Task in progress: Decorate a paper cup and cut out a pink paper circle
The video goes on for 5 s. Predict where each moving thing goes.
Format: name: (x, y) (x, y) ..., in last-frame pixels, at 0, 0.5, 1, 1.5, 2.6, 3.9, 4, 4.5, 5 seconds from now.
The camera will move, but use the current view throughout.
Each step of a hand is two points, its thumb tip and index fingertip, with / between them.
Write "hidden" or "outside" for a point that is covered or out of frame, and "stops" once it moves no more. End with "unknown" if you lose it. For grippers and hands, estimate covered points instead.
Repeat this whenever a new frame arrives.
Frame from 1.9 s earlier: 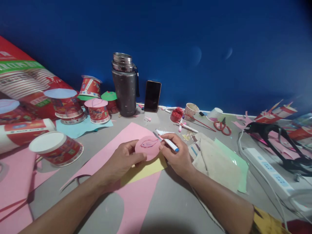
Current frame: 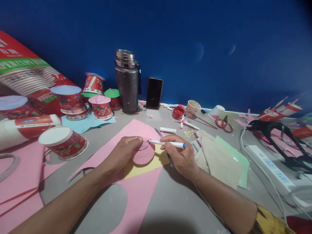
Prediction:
pink paper circle: (144, 153) (144, 152) (143, 152) (149, 148) (140, 130) (154, 141) (154, 141) (155, 137) (151, 143)
white marker with blue end: (168, 143) (170, 140) (172, 137) (168, 139) (164, 129) (182, 128) stops
left hand: (147, 144)/(142, 150) (147, 144)/(143, 149) (146, 140)/(144, 144) (148, 135)/(151, 147) (142, 137)/(136, 139) (151, 145)/(144, 152) (152, 145)/(145, 152) (151, 144)/(140, 154) (152, 146)/(149, 149)
right hand: (165, 143)/(160, 143) (167, 138)/(163, 139) (168, 136)/(164, 136) (159, 146)/(160, 138) (161, 143)/(158, 133) (159, 142)/(162, 148) (159, 142)/(162, 148) (161, 141)/(163, 145) (158, 144)/(162, 147)

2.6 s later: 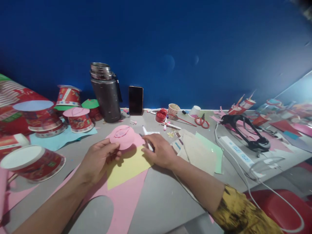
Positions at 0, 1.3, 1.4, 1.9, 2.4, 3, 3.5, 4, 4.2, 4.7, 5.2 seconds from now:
pink paper circle: (122, 138) (136, 146) (136, 146) (138, 143) (134, 148) (132, 146) (137, 145) (139, 143) (139, 144) (137, 147) (137, 148)
white marker with blue end: (146, 134) (159, 132) stops
left hand: (125, 144)/(119, 147) (134, 150)/(128, 159) (135, 150)/(129, 158) (134, 149)/(124, 161) (135, 152)/(133, 155) (133, 150)/(130, 155) (129, 150)/(134, 152) (132, 151)/(135, 146) (132, 146)/(135, 146) (135, 147)/(135, 147) (134, 150)/(131, 154)
right hand: (145, 147)/(142, 138) (141, 146)/(146, 152) (141, 147)/(146, 152) (144, 145)/(147, 149) (140, 148)/(146, 151) (148, 147)/(147, 138) (144, 148)/(143, 146) (146, 146)/(145, 146) (147, 146)/(146, 148) (144, 148)/(144, 151) (144, 148)/(144, 151)

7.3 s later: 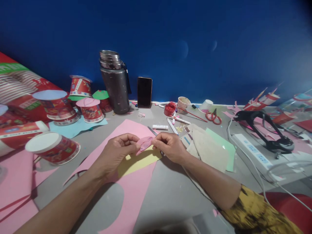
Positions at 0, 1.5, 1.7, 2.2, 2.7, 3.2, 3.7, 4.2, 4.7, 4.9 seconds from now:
pink paper circle: (145, 144) (146, 143) (148, 147) (150, 152) (149, 154) (149, 154) (148, 154) (148, 147) stops
left hand: (143, 147)/(139, 143) (141, 144)/(138, 152) (145, 147)/(143, 154) (151, 150)/(147, 156) (151, 149)/(145, 158) (150, 149)/(145, 159) (148, 148)/(143, 157) (144, 145)/(141, 152) stops
right hand: (152, 142)/(154, 148) (151, 144)/(150, 138) (150, 148)/(149, 143) (153, 148)/(153, 150) (154, 148)/(152, 152) (154, 149)/(152, 152) (151, 146)/(149, 145) (151, 153)/(145, 148) stops

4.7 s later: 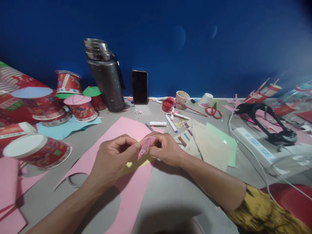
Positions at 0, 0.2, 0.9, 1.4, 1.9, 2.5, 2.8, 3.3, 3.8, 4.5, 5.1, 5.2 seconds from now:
pink paper circle: (146, 146) (144, 146) (144, 146) (144, 147) (144, 147) (144, 147) (144, 147) (142, 145) (139, 140) (138, 130) (139, 135) (141, 136)
left hand: (141, 145)/(138, 152) (140, 144)/(136, 151) (139, 144)/(137, 151) (140, 145)/(137, 151) (139, 144)/(137, 152) (138, 145)/(137, 152) (139, 145)/(135, 153) (137, 144)/(134, 151) (132, 138)/(130, 142) (134, 139)/(125, 153) (125, 139)/(130, 138) (126, 140)/(130, 137)
right hand: (147, 152)/(143, 150) (148, 152)/(141, 148) (149, 151)/(143, 149) (149, 151)/(143, 149) (150, 152)/(143, 149) (151, 151)/(144, 150) (150, 151)/(147, 151) (150, 143)/(147, 136) (153, 140)/(149, 141) (154, 136)/(149, 139) (148, 137)/(147, 146) (147, 138)/(149, 147)

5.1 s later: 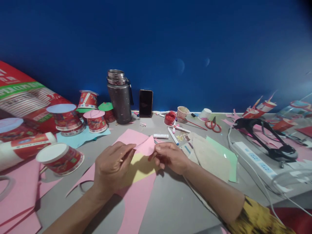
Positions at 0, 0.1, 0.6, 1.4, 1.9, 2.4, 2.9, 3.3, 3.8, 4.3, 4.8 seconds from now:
pink paper circle: (146, 146) (147, 147) (147, 145) (141, 138) (137, 149) (150, 168) (152, 144) (145, 146) (128, 138) (128, 140) (130, 141)
black-handled scissors: hidden hidden hidden (161, 148) (162, 136) (154, 146) (167, 133) (163, 137) (156, 146) (151, 157) (150, 158)
left hand: (133, 150)/(138, 149) (134, 150)/(138, 148) (142, 148)/(138, 159) (137, 145)/(134, 148) (136, 149)/(133, 149) (146, 164)/(143, 169) (152, 162)/(147, 145) (149, 151)/(145, 162) (130, 143)/(125, 153) (128, 144)/(123, 153) (130, 145)/(127, 153)
right hand: (154, 148)/(152, 157) (153, 149)/(154, 157) (151, 153)/(156, 159) (165, 155)/(171, 154) (164, 146)/(164, 145) (152, 160)/(156, 155) (158, 143)/(163, 140) (152, 147)/(159, 144) (152, 154)/(154, 158) (151, 166)/(154, 173) (149, 169)/(156, 177)

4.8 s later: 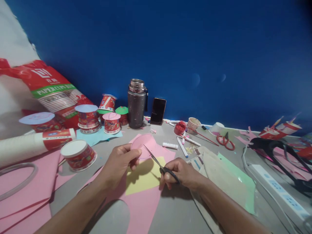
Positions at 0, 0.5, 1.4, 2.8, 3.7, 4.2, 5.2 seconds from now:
pink paper circle: (143, 146) (142, 147) (143, 148) (142, 148) (150, 151) (156, 163) (156, 162)
black-handled scissors: (161, 167) (161, 167) (162, 168) (162, 166) (171, 161) hidden hidden
left hand: (142, 151)/(138, 158) (144, 150)/(138, 157) (145, 153)/(137, 158) (144, 154)/(134, 160) (151, 159)/(143, 165) (156, 166)/(149, 173) (161, 170)/(150, 180)
right hand: (161, 179)/(165, 189) (158, 180)/(170, 187) (158, 182)/(170, 187) (162, 182)/(170, 178) (174, 161)/(174, 163) (164, 166)/(168, 166) (162, 165)/(166, 170)

